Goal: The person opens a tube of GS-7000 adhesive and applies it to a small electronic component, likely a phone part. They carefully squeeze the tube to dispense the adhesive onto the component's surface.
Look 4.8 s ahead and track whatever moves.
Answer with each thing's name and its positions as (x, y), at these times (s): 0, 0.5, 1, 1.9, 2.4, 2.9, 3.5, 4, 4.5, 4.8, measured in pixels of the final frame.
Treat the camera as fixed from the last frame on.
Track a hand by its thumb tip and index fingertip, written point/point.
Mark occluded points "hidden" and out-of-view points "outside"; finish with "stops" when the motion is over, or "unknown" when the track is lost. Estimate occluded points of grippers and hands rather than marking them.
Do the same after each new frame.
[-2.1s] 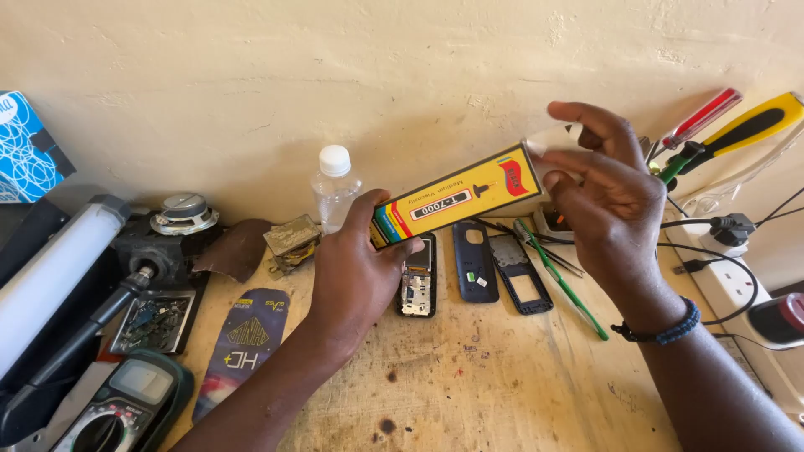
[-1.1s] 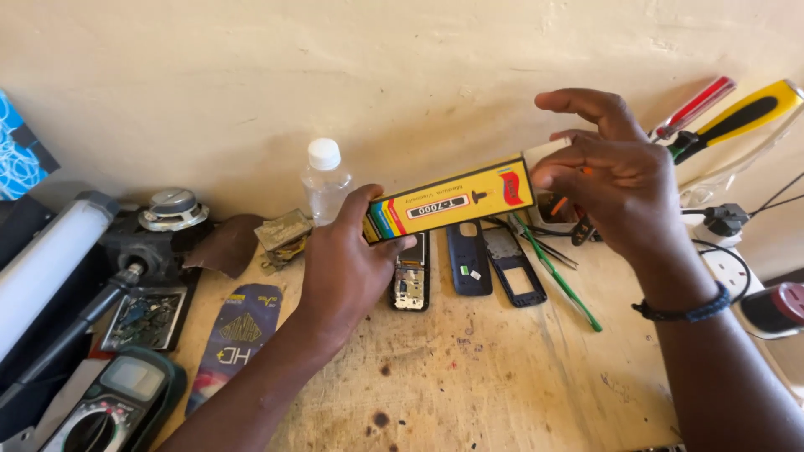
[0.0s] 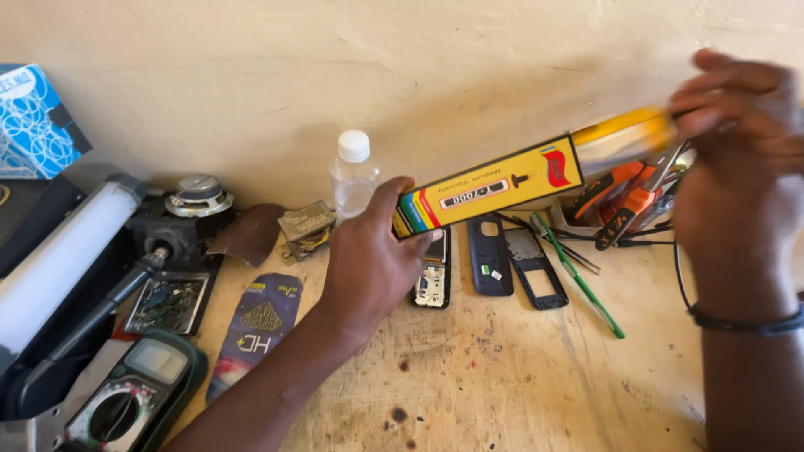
yellow T-7000 adhesive box: (487, 188) (485, 189) (493, 191) (493, 192) (729, 105) (765, 141) (788, 165) (739, 188) (734, 201) (734, 201)
yellow adhesive tube: (618, 139) (669, 217) (619, 229) (612, 230) (791, 234) outside outside (802, 232) (607, 220) (478, 239)
left hand: (437, 239)/(409, 183) (449, 240)/(427, 187) (440, 238)/(416, 184) (429, 236)/(413, 181) (444, 230)/(423, 183) (435, 230)/(439, 219) (435, 229)/(435, 219) (436, 228)/(436, 218) (465, 236)/(466, 241) (503, 270)/(490, 254)
right hand: (689, 102)/(686, 132) (681, 106)/(660, 132) (599, 149)/(585, 130) (571, 186)/(565, 136) (734, 130)/outside unknown

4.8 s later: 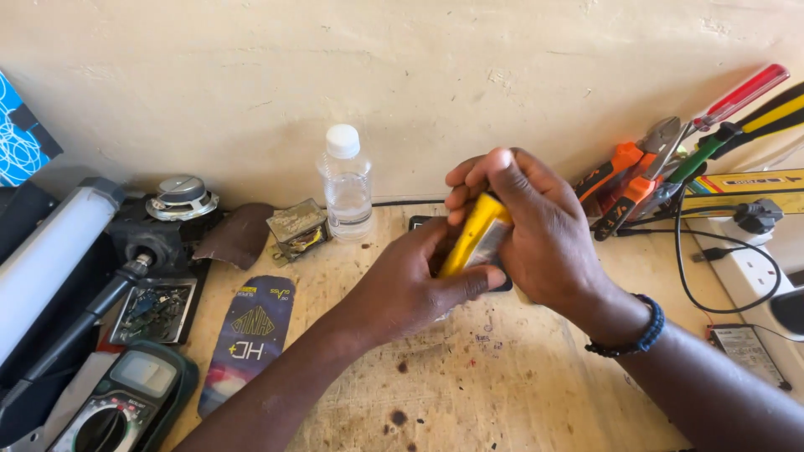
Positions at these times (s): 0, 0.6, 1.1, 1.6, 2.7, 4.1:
yellow adhesive tube: (475, 239) (450, 239) (428, 230) (424, 233) (416, 231) (397, 207)
left hand: (502, 271)/(488, 253) (481, 270)/(461, 251) (441, 251)/(424, 214) (423, 254)/(423, 219) (424, 250)/(414, 215) (442, 216)/(411, 218)
right hand: (500, 153)/(477, 179) (498, 205)/(483, 197) (484, 199)/(483, 222) (472, 208)/(471, 213) (466, 217)/(458, 212) (407, 344)/(398, 313)

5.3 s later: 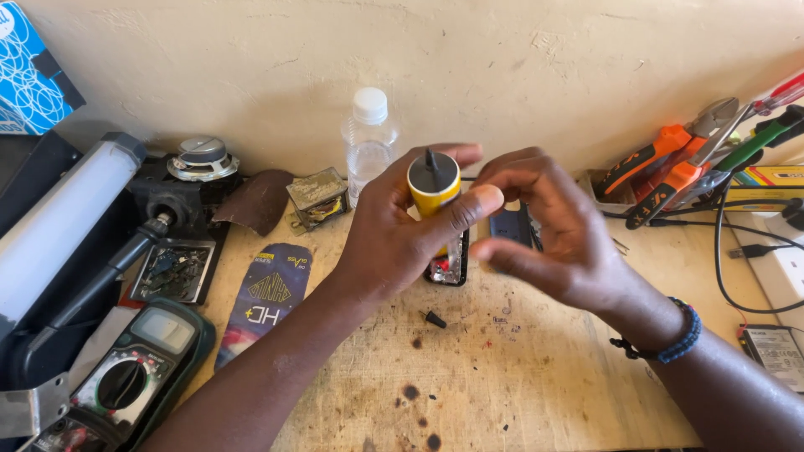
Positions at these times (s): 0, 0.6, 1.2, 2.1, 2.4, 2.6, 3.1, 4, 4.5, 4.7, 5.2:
yellow adhesive tube: (436, 201) (489, 172) (500, 168) (552, 132) (549, 133) (537, 125) (553, 138) (546, 143) stops
left hand: (487, 202)/(481, 160) (474, 196)/(467, 133) (461, 177)/(448, 146) (448, 289)/(451, 253) (442, 296)/(452, 254) (445, 293)/(450, 260) (442, 277)/(443, 283) (447, 286)/(438, 276) (447, 289)/(468, 269) (451, 287)/(467, 273) (439, 292)/(443, 279)
right hand: (477, 257)/(483, 188) (512, 221)/(491, 169) (520, 210)/(495, 145) (596, 112)/(561, 133) (598, 115)/(565, 132) (583, 127)/(568, 135) (617, 100)/(552, 134) (600, 104)/(553, 134) stops

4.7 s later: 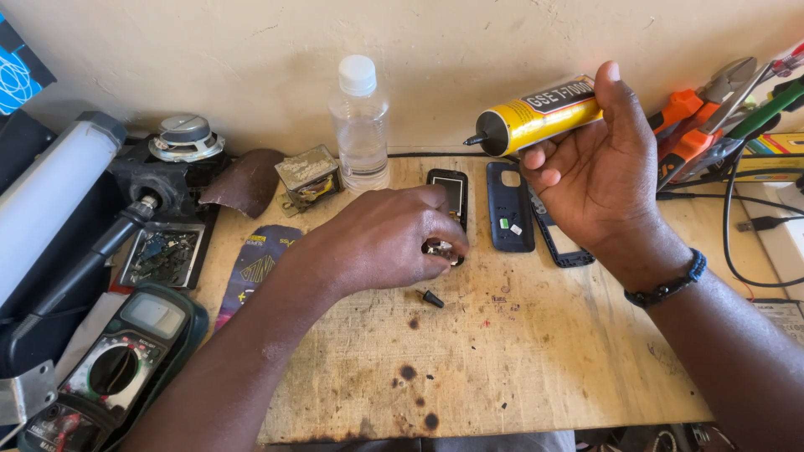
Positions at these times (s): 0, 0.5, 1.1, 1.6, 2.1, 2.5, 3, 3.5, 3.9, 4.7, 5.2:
yellow adhesive tube: (546, 112) (544, 112) (544, 113) (543, 114) (551, 122) (555, 122) (555, 121) (563, 113) (575, 105) (562, 115) (552, 123)
small white keypad membrane: (440, 250) (448, 243) (449, 242) (447, 242) (440, 245) (443, 243) (441, 249) (446, 211) (447, 184) (447, 165) (451, 167)
left hand: (448, 267)/(465, 253) (436, 272)/(440, 259) (452, 247)/(467, 222) (451, 238)/(459, 226) (439, 223)/(448, 231) (448, 257)/(416, 234) (441, 292)/(437, 239) (440, 220)/(441, 221) (443, 197)/(451, 182) (449, 185)/(448, 174) (451, 189)/(455, 171)
right hand: (608, 67)/(551, 101) (606, 66)/(549, 101) (606, 69)/(548, 101) (603, 70)/(546, 101) (587, 75)/(561, 113) (590, 75)/(564, 108) (595, 73)/(559, 110) (590, 78)/(579, 100) (574, 89)/(580, 97) (538, 110)/(540, 131) (519, 124)/(522, 133)

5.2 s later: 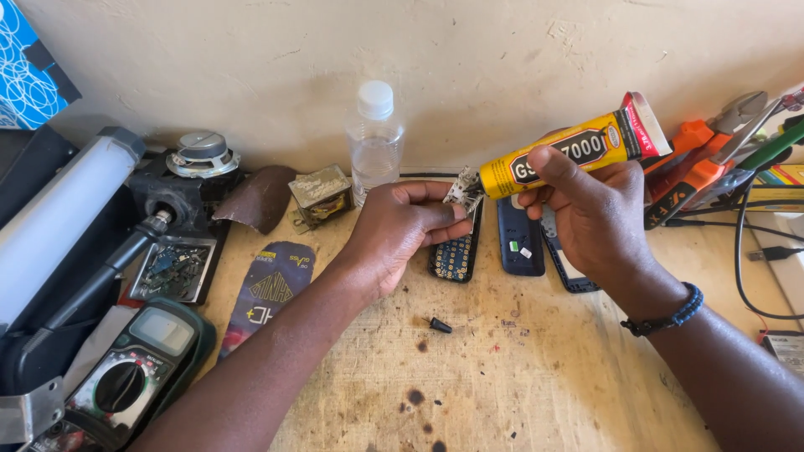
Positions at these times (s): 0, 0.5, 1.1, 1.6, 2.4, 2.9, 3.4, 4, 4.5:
yellow adhesive tube: (568, 152) (565, 158) (566, 160) (566, 157) (573, 154) (585, 139) (581, 146) (574, 154) (575, 157)
right hand: (536, 152)/(537, 160) (529, 156)/(534, 167) (527, 159)/(534, 164) (530, 157)/(533, 164) (532, 154)/(539, 164) (580, 119)/(574, 138) (560, 133)/(562, 153) (540, 149)/(541, 161) (542, 149)/(540, 161)

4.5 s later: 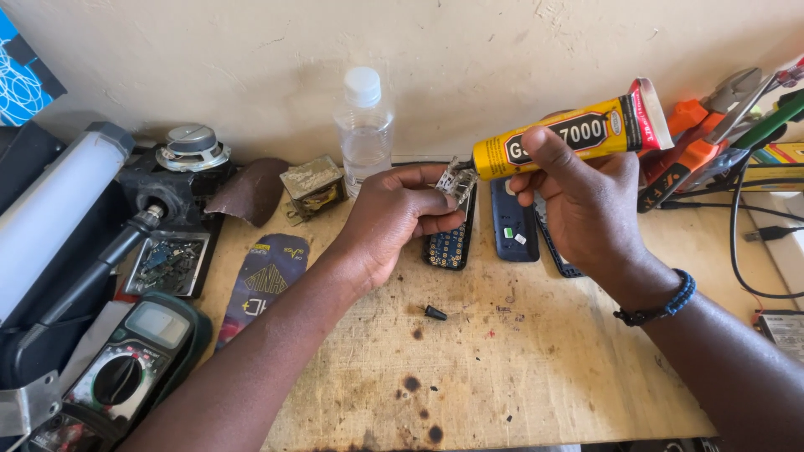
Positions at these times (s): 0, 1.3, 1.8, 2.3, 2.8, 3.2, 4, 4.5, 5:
yellow adhesive tube: (565, 138) (573, 134) (566, 139) (557, 144) (552, 149) (547, 152) (560, 143) (563, 140) (567, 139)
right hand: (532, 132)/(531, 144) (556, 117)/(553, 144) (539, 127)/(533, 142) (524, 137)/(524, 148) (519, 142)/(519, 151) (511, 146)/(519, 148) (524, 138)/(530, 147) (528, 136)/(532, 146) (542, 126)/(538, 148)

